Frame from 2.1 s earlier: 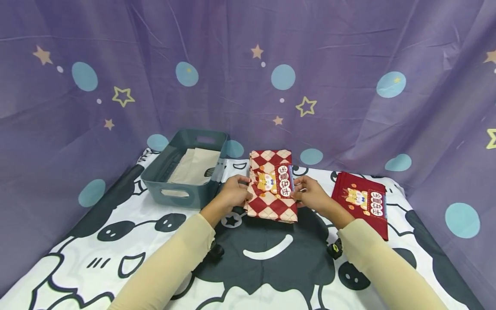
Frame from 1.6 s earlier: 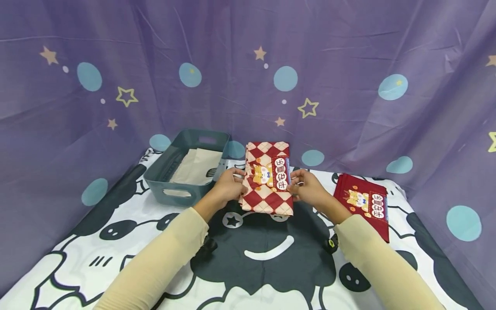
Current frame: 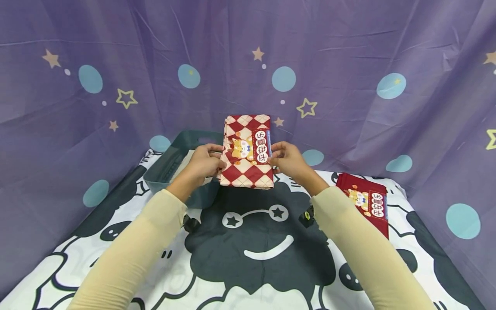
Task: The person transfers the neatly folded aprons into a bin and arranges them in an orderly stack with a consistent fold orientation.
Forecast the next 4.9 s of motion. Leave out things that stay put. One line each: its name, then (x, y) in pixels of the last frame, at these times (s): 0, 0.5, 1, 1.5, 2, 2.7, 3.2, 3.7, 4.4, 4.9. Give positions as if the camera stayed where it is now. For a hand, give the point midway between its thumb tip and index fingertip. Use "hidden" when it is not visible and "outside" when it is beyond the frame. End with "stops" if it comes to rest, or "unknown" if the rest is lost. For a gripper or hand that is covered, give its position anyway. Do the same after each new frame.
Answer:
red and cream diamond-patterned folded apron: (247, 152) (233, 146) (218, 141) (203, 143) (197, 145) (195, 150) (195, 153) (193, 170) (197, 167) (197, 167)
left hand: (220, 156) (206, 151) (190, 147) (175, 147) (168, 150) (166, 154) (166, 157) (170, 159) (178, 159) (192, 158)
right hand: (263, 154) (249, 149) (233, 144) (217, 147) (208, 154) (203, 160) (202, 161) (204, 162) (213, 160) (222, 162)

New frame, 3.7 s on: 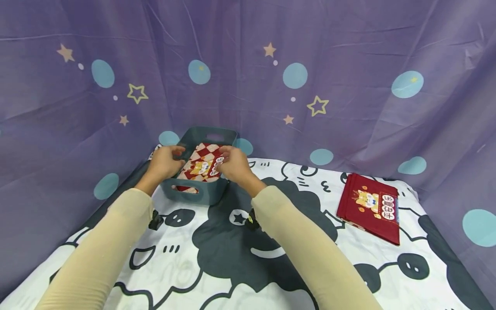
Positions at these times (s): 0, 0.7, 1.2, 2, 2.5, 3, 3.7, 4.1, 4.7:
left hand: (179, 155) (187, 156) (201, 155) (228, 160) (247, 169) (266, 175) (288, 182) (298, 187) (311, 192)
right hand: (212, 159) (222, 157) (231, 160) (256, 165) (279, 171) (304, 178) (343, 185) (365, 186) (382, 195)

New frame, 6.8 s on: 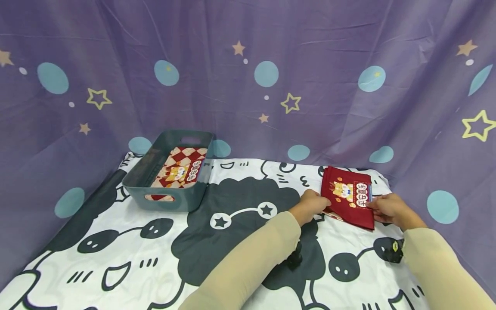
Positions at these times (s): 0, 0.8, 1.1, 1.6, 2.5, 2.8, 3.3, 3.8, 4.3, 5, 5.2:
dark red folded apron with cartoon dog: (347, 196) (346, 191) (343, 186) (335, 181) (317, 180) (310, 181) (294, 183) (280, 183) (266, 183) (256, 179) (254, 174)
left hand: (320, 202) (319, 198) (317, 192) (308, 187) (290, 187) (283, 188) (268, 190) (253, 192) (238, 192) (228, 189) (226, 186)
right hand: (363, 205) (360, 196) (358, 190) (349, 186) (333, 185) (324, 186) (310, 187) (295, 187) (282, 186) (273, 181) (271, 177)

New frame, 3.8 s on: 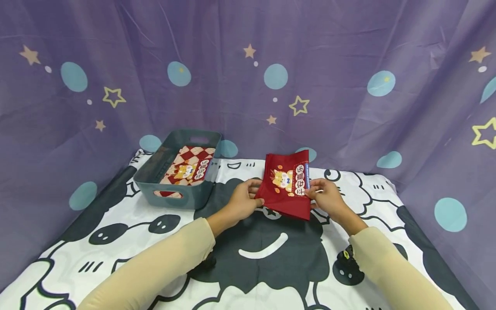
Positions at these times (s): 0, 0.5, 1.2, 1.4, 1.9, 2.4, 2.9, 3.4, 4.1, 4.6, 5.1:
dark red folded apron with cartoon dog: (286, 183) (273, 183) (263, 179) (261, 174) (255, 166) (246, 157) (233, 152) (221, 148) (206, 146) (195, 149) (189, 151)
left hand: (259, 192) (245, 192) (235, 188) (233, 185) (226, 176) (215, 166) (201, 162) (187, 159) (174, 156) (163, 156) (156, 157)
right hand: (301, 189) (288, 187) (279, 181) (277, 178) (271, 169) (263, 158) (251, 154) (237, 150) (222, 148) (210, 153) (201, 159)

